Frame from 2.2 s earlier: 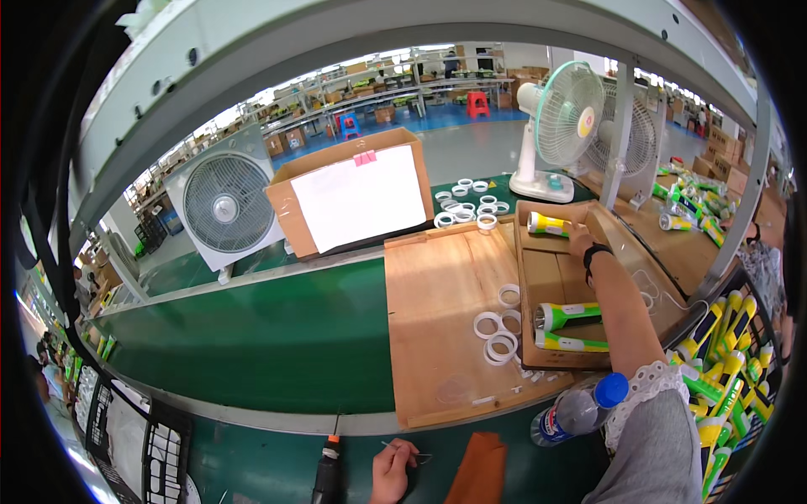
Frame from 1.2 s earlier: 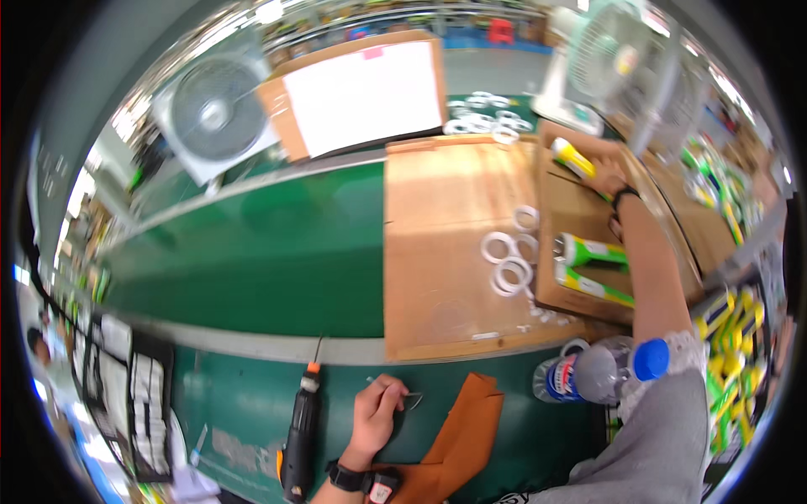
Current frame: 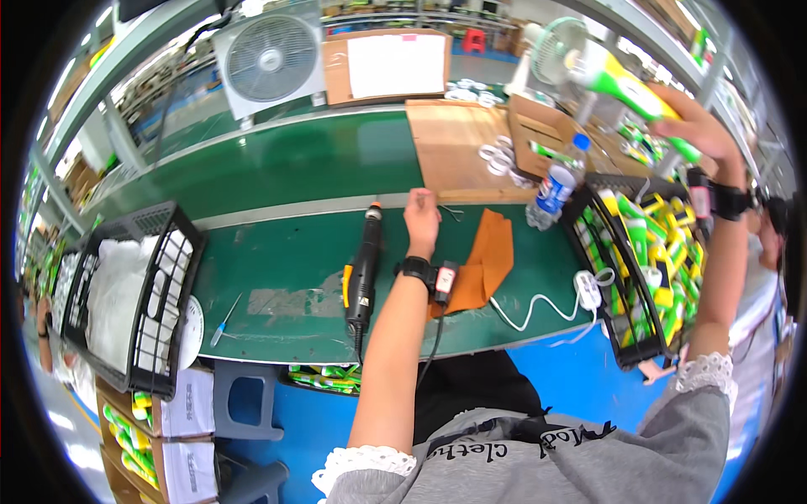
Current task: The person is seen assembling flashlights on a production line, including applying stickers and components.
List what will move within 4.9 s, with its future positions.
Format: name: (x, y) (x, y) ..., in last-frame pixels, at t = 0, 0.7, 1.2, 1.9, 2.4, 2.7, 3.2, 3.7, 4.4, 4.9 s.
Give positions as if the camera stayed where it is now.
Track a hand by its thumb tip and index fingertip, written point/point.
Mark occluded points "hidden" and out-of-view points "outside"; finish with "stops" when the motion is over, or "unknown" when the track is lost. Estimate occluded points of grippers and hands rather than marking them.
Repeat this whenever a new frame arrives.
green and yellow flashlight: (634, 96) (430, 232) (448, 230) (441, 241) (445, 242) (445, 242) (448, 243) (448, 243) (450, 241) (473, 238)
white plastic bezel ring: (583, 62) (413, 176) (445, 179) (438, 190) (443, 190) (444, 191) (446, 192) (447, 191) (444, 193) (479, 201)
left hand: (431, 192)/(432, 194) (408, 190)/(439, 198) (437, 195)/(459, 200) (423, 208)/(451, 221) (430, 209)/(456, 221) (431, 210)/(455, 218) (432, 211)/(457, 222) (432, 211)/(461, 226) (428, 212)/(453, 213) (470, 227)/(468, 210)
right hand: (654, 127)/(637, 96) (499, 322)/(509, 297) (520, 243)/(521, 233) (506, 206)/(494, 215) (553, 213)/(537, 224) (545, 208)/(532, 220) (510, 195)/(502, 208) (485, 212)/(478, 223) (455, 252)/(462, 228) (465, 238)/(468, 202)

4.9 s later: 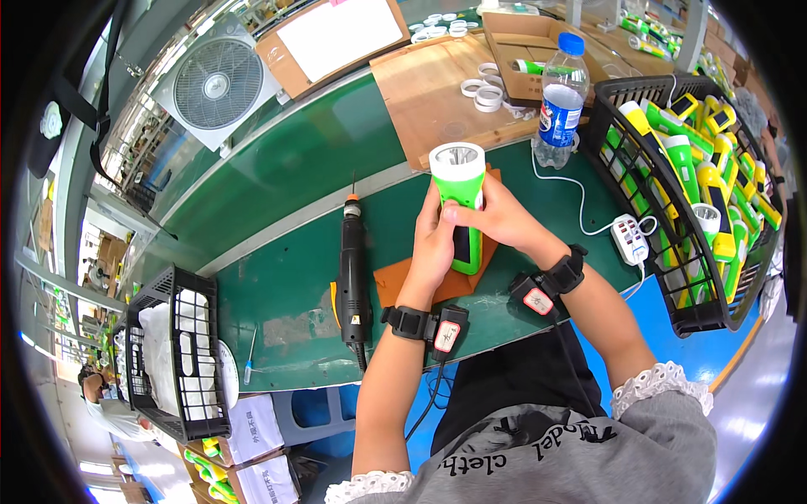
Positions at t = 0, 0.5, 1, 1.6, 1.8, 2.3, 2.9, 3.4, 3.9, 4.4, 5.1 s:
green and yellow flashlight: (462, 209) (490, 193) (484, 172) (438, 235) (445, 232) (420, 239) (414, 235) (407, 217) (416, 219) (419, 213) (425, 216)
white plastic bezel ring: (456, 160) (503, 128) (509, 136) (486, 197) (493, 210) (464, 212) (476, 187) (506, 167) (512, 174) (522, 184) hidden
clear round lens: hidden hidden hidden hidden hidden hidden hidden (509, 212) (507, 199) (467, 240) (462, 186)
left hand: (451, 198)/(450, 172) (498, 241)/(460, 176) (467, 217)/(454, 180) (471, 212)/(457, 195) (490, 229)/(475, 201) (470, 229)/(450, 200) (470, 226)/(440, 189) (440, 218)/(397, 185) (452, 216)/(404, 185) (442, 222)/(386, 191) (440, 226)/(397, 190)
right hand: (444, 216)/(444, 165) (524, 141)/(477, 144) (523, 135)/(503, 120) (460, 201)/(470, 185) (466, 227)/(475, 193) (464, 223)/(450, 181) (467, 189)/(466, 189) (489, 173)/(502, 149) (511, 224)/(505, 193) (477, 271)/(454, 222) (464, 221)/(450, 167)

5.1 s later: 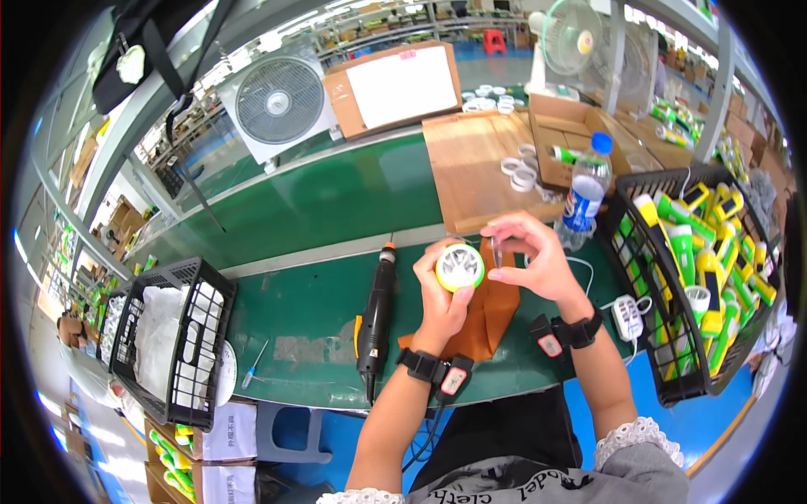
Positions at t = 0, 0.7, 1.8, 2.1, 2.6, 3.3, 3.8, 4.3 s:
white plastic bezel ring: hidden hidden (467, 222) (458, 245) (456, 253) (464, 247) stops
clear round lens: (496, 252) (451, 250) (453, 255) hidden hidden hidden hidden hidden
left hand: (470, 283)/(438, 246) (452, 268)/(422, 234) (491, 269)/(446, 228) (487, 268)/(463, 237) (488, 266)/(462, 231) (492, 265)/(467, 237) stops
right hand: (490, 282)/(487, 235) (469, 280)/(449, 241) (470, 257)/(484, 217) (469, 272)/(446, 235) (469, 275)/(429, 248) (471, 272)/(454, 235) (474, 274)/(435, 257) (475, 275)/(439, 253)

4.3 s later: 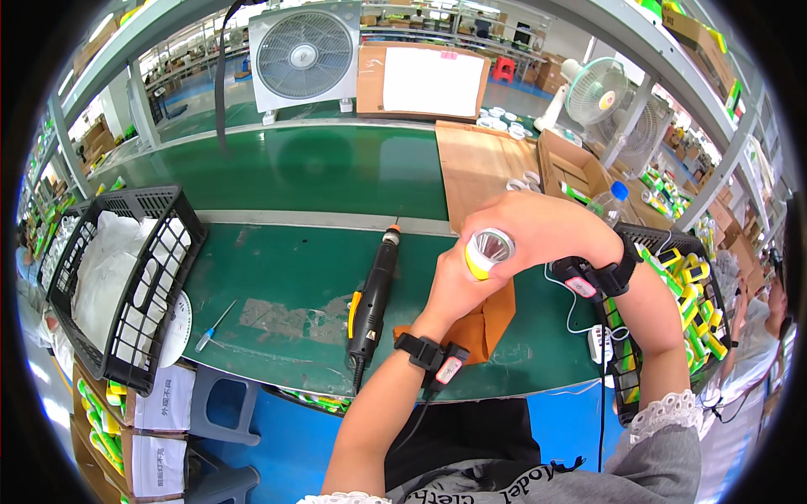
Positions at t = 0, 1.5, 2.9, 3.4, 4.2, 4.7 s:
right hand: (505, 273)/(474, 245) (493, 272)/(477, 239) (502, 274)/(477, 245) (497, 269)/(482, 238) (484, 276)/(480, 247) (479, 269)/(479, 239)

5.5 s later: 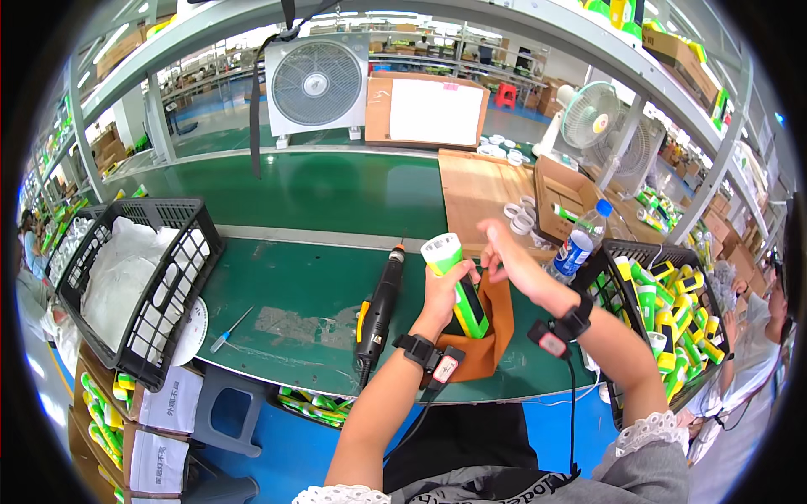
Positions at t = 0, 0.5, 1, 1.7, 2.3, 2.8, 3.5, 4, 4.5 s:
green and yellow flashlight: (456, 287) (463, 274) (467, 281) (466, 289) (478, 288) (471, 290) (535, 295) (694, 318) (684, 334)
white plastic bezel ring: (441, 248) (443, 249) (459, 251) (460, 260) (474, 258) (472, 262) (538, 249) hidden hidden
left hand: (465, 264)/(464, 256) (464, 261)/(473, 263) (465, 265)/(475, 271) (463, 270)/(475, 285) (473, 273)/(484, 283) (468, 273)/(479, 288) (503, 318)/(507, 295) (492, 357)/(507, 331) (493, 360)/(511, 329)
right hand: (475, 252)/(471, 244) (487, 315)/(492, 279) (482, 333)/(470, 303) (475, 339)/(472, 319) (489, 344)/(475, 313) (478, 343)/(471, 329) (528, 334)/(559, 285) (687, 325)/(695, 313) (678, 341)/(691, 318)

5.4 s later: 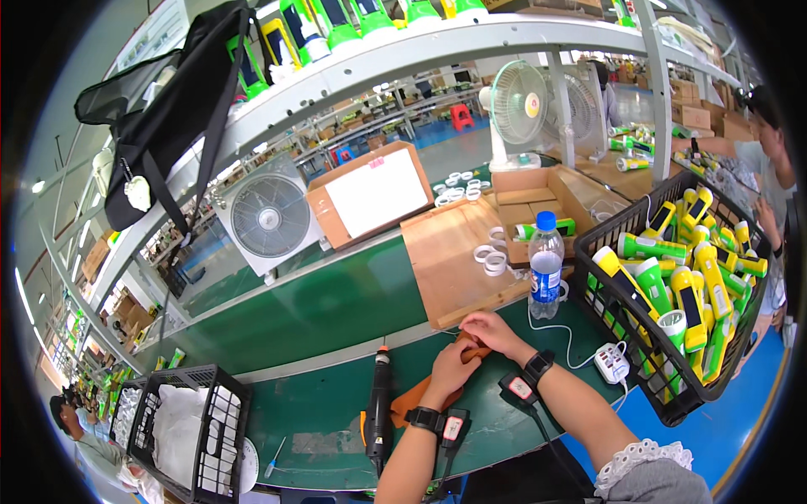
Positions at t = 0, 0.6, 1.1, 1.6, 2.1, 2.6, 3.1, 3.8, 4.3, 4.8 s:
orange cloth: (441, 374) (432, 388) (447, 342) (466, 355) (496, 423) (496, 423) (481, 406) (470, 414) (466, 418) (485, 403)
left hand: (480, 356)/(475, 345) (473, 341)/(466, 335) (440, 335)/(432, 329) (443, 333)/(451, 331) (455, 334)/(461, 336) (450, 331)/(457, 334) (403, 331)/(417, 330) (388, 333)/(404, 330) (379, 335)/(396, 333) (469, 344)/(469, 337)
right hand: (466, 328)/(462, 330) (464, 337)/(465, 339) (484, 300)/(486, 301) (477, 314)/(473, 326) (463, 339)/(468, 351) (457, 341)/(462, 351) (468, 370)/(475, 360) (450, 411)/(443, 393) (441, 405)/(437, 390) (470, 327)/(466, 330)

